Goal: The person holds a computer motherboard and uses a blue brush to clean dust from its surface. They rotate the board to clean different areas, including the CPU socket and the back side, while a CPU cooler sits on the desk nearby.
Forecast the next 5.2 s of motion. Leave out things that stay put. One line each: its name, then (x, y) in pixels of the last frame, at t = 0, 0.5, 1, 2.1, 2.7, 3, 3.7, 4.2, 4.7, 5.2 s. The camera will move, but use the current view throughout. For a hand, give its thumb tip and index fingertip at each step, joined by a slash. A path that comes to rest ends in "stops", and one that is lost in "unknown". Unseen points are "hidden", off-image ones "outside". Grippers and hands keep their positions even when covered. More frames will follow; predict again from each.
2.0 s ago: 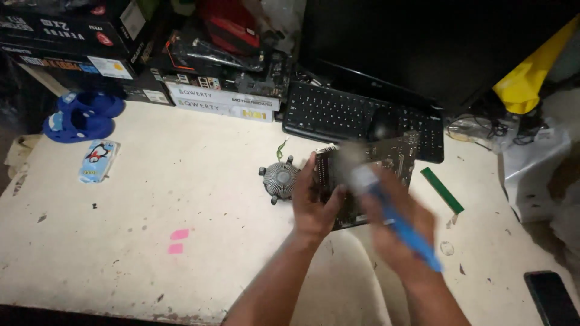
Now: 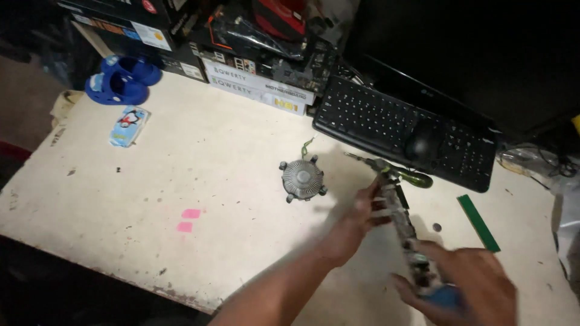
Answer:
black computer motherboard: (404, 231) (391, 207) (395, 224) (394, 227) (386, 219) (375, 195) (357, 181) (357, 176) (346, 168) (333, 161)
blue-handled paintbrush: (444, 299) (515, 313) (508, 224) (559, 172) (549, 191) (539, 236) (455, 284) (390, 268) (445, 273) (429, 267)
left hand: (371, 189)/(380, 191) (349, 220)/(359, 220) (360, 232)/(366, 215) (363, 240)/(358, 236) (358, 233)/(360, 223) (337, 212)/(343, 202) (338, 216)/(336, 211) (335, 202)/(333, 183) (322, 197)/(321, 188) (311, 206)/(310, 199)
right hand: (394, 284)/(412, 247) outside/(505, 253) (491, 200)/(487, 178) (542, 166)/(537, 166) (545, 176)/(552, 176) (525, 219)/(527, 222) (427, 281)/(416, 280) (393, 273)/(380, 268) (434, 274)/(426, 269) (418, 280)/(410, 269)

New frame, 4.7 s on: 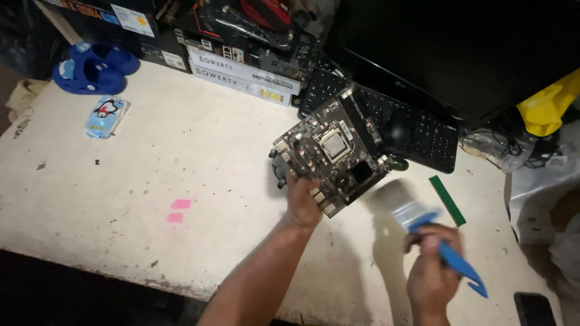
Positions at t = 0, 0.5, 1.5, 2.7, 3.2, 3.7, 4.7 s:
black computer motherboard: (335, 151) (324, 144) (347, 158) (368, 176) (358, 165) (350, 152) (312, 140)
blue-handled paintbrush: (430, 235) (417, 232) (384, 234) (411, 246) (452, 252) (410, 225) (398, 237)
left hand: (314, 180)/(313, 171) (305, 188)/(303, 182) (323, 183)/(327, 173) (337, 177)/(339, 151) (317, 172)/(325, 150) (327, 187)/(330, 170) (328, 181)/(328, 176)
right hand: (422, 237)/(414, 235) (408, 244)/(400, 237) (380, 236)/(373, 229) (396, 247)/(383, 237) (460, 248)/(436, 243) (428, 206)/(405, 191) (387, 236)/(375, 226)

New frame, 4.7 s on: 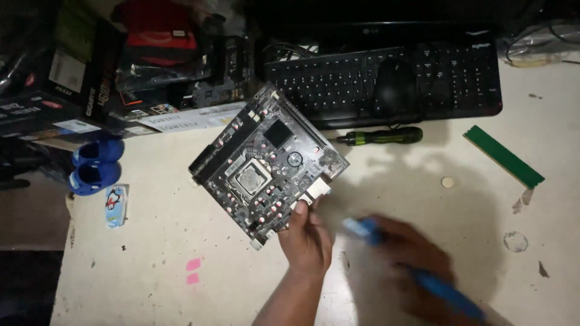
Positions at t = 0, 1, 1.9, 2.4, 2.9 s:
black computer motherboard: (267, 165) (274, 161) (324, 166) (317, 159) (321, 161)
blue-handled paintbrush: (399, 258) (452, 258) (481, 260) (437, 232) (446, 249)
left hand: (302, 204)/(304, 195) (321, 208)/(301, 184) (345, 214)/(338, 197) (337, 210)/(338, 207) (345, 207)/(342, 199)
right hand: (382, 262)/(368, 249) (457, 276)/(429, 262) (441, 259)/(457, 238) (426, 239)/(425, 225) (407, 247)/(417, 226)

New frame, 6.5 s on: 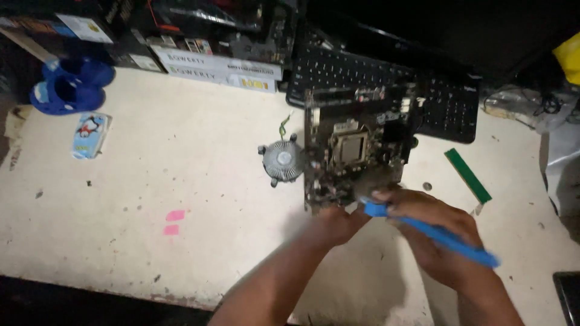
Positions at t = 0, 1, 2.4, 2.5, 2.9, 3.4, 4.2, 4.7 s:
black computer motherboard: (358, 145) (352, 145) (361, 154) (360, 150) (356, 144) (356, 146) (354, 143) (345, 151)
blue-handled paintbrush: (419, 223) (430, 206) (431, 217) (414, 238) (411, 236) (416, 232) (410, 219) (415, 226)
left hand: (372, 207)/(363, 192) (363, 204)/(363, 185) (360, 210)/(373, 205) (372, 212)/(368, 204) (364, 208)/(367, 198) (365, 208)/(362, 196) (363, 197)/(356, 187) (359, 199)/(344, 177)
right hand: (398, 218)/(392, 203) (405, 210)/(403, 192) (408, 220)/(406, 206) (401, 234)/(395, 221) (400, 229)/(393, 219) (397, 226)/(390, 217) (393, 219)/(387, 208) (395, 215)/(390, 211)

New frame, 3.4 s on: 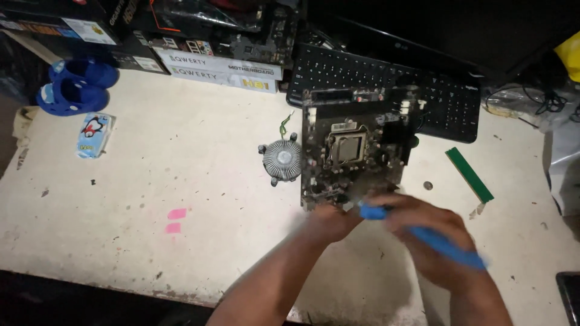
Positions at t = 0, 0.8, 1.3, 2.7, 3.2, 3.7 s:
black computer motherboard: (355, 145) (353, 142) (344, 149) (278, 169) (281, 180) (277, 164)
blue-handled paintbrush: (412, 229) (407, 217) (411, 224) (435, 203) (412, 208) (407, 195)
left hand: (364, 206)/(362, 195) (362, 195)/(355, 185) (358, 198)/(344, 175) (325, 203)/(327, 197) (342, 203)/(335, 198) (334, 189)/(325, 179)
right hand: (393, 223)/(386, 215) (390, 216)/(384, 205) (391, 213)/(386, 208) (434, 205)/(406, 193) (392, 207)/(394, 187) (383, 191)/(384, 171)

